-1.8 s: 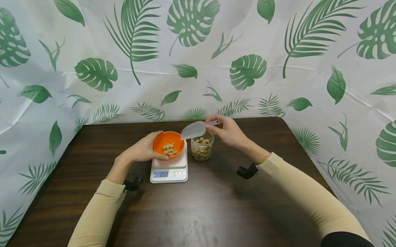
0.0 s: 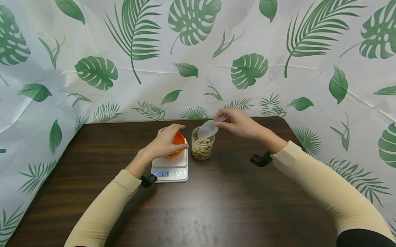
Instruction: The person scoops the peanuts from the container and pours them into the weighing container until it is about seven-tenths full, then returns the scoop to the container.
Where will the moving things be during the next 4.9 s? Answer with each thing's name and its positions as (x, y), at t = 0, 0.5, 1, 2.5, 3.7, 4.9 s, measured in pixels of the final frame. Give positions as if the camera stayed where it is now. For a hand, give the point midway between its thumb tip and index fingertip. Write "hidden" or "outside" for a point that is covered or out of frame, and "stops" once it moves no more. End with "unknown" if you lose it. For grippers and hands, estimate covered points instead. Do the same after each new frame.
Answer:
translucent plastic scoop: (210, 128) (209, 131) (205, 132) (203, 134) (203, 129) (202, 134)
left hand: (194, 136) (200, 137) (202, 139) stops
right hand: (221, 123) (218, 126) (213, 130) stops

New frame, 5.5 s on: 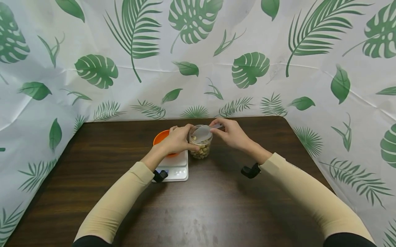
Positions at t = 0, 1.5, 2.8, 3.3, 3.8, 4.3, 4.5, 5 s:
translucent plastic scoop: (204, 132) (209, 127) (210, 129) (213, 128) (210, 126) (202, 126) (199, 127) (193, 130)
left hand: (204, 138) (204, 138) (204, 138) (204, 137) (195, 134) (184, 134) (180, 137) (176, 141)
right hand: (217, 128) (224, 124) (226, 127) (230, 126) (228, 124) (219, 124) (216, 124) (209, 126)

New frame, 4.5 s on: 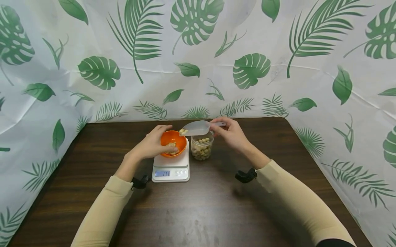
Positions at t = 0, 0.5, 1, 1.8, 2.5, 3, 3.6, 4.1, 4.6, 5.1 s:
translucent plastic scoop: (200, 128) (194, 130) (192, 131) (193, 131) (199, 129) (205, 126) (211, 126) (210, 130) (207, 133) (204, 134)
left hand: (182, 137) (177, 142) (176, 143) (176, 143) (177, 142) (183, 131) (195, 132) (201, 134) (204, 135) (204, 136)
right hand: (217, 125) (210, 127) (205, 127) (206, 127) (213, 125) (221, 121) (225, 120) (222, 126) (218, 128) (214, 131)

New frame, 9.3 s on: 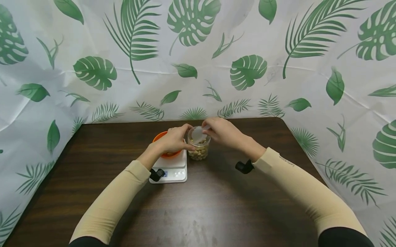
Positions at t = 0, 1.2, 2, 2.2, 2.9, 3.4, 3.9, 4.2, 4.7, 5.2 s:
translucent plastic scoop: (199, 134) (202, 133) (204, 131) (205, 131) (210, 130) (212, 128) (202, 128) (196, 129) (189, 132) (193, 130)
left hand: (201, 138) (201, 138) (203, 138) (204, 138) (205, 139) (199, 137) (186, 137) (178, 140) (173, 144) (173, 144)
right hand: (209, 130) (215, 130) (219, 128) (220, 128) (227, 128) (229, 126) (219, 125) (212, 126) (203, 127) (207, 125)

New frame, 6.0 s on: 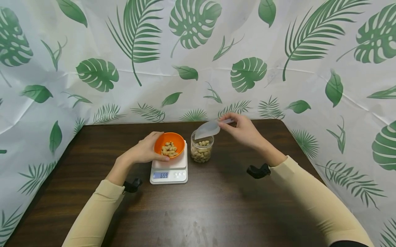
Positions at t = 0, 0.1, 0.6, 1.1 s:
translucent plastic scoop: (210, 128) (211, 129) (206, 135) (204, 137)
right hand: (225, 123) (225, 125) (219, 130) (216, 133)

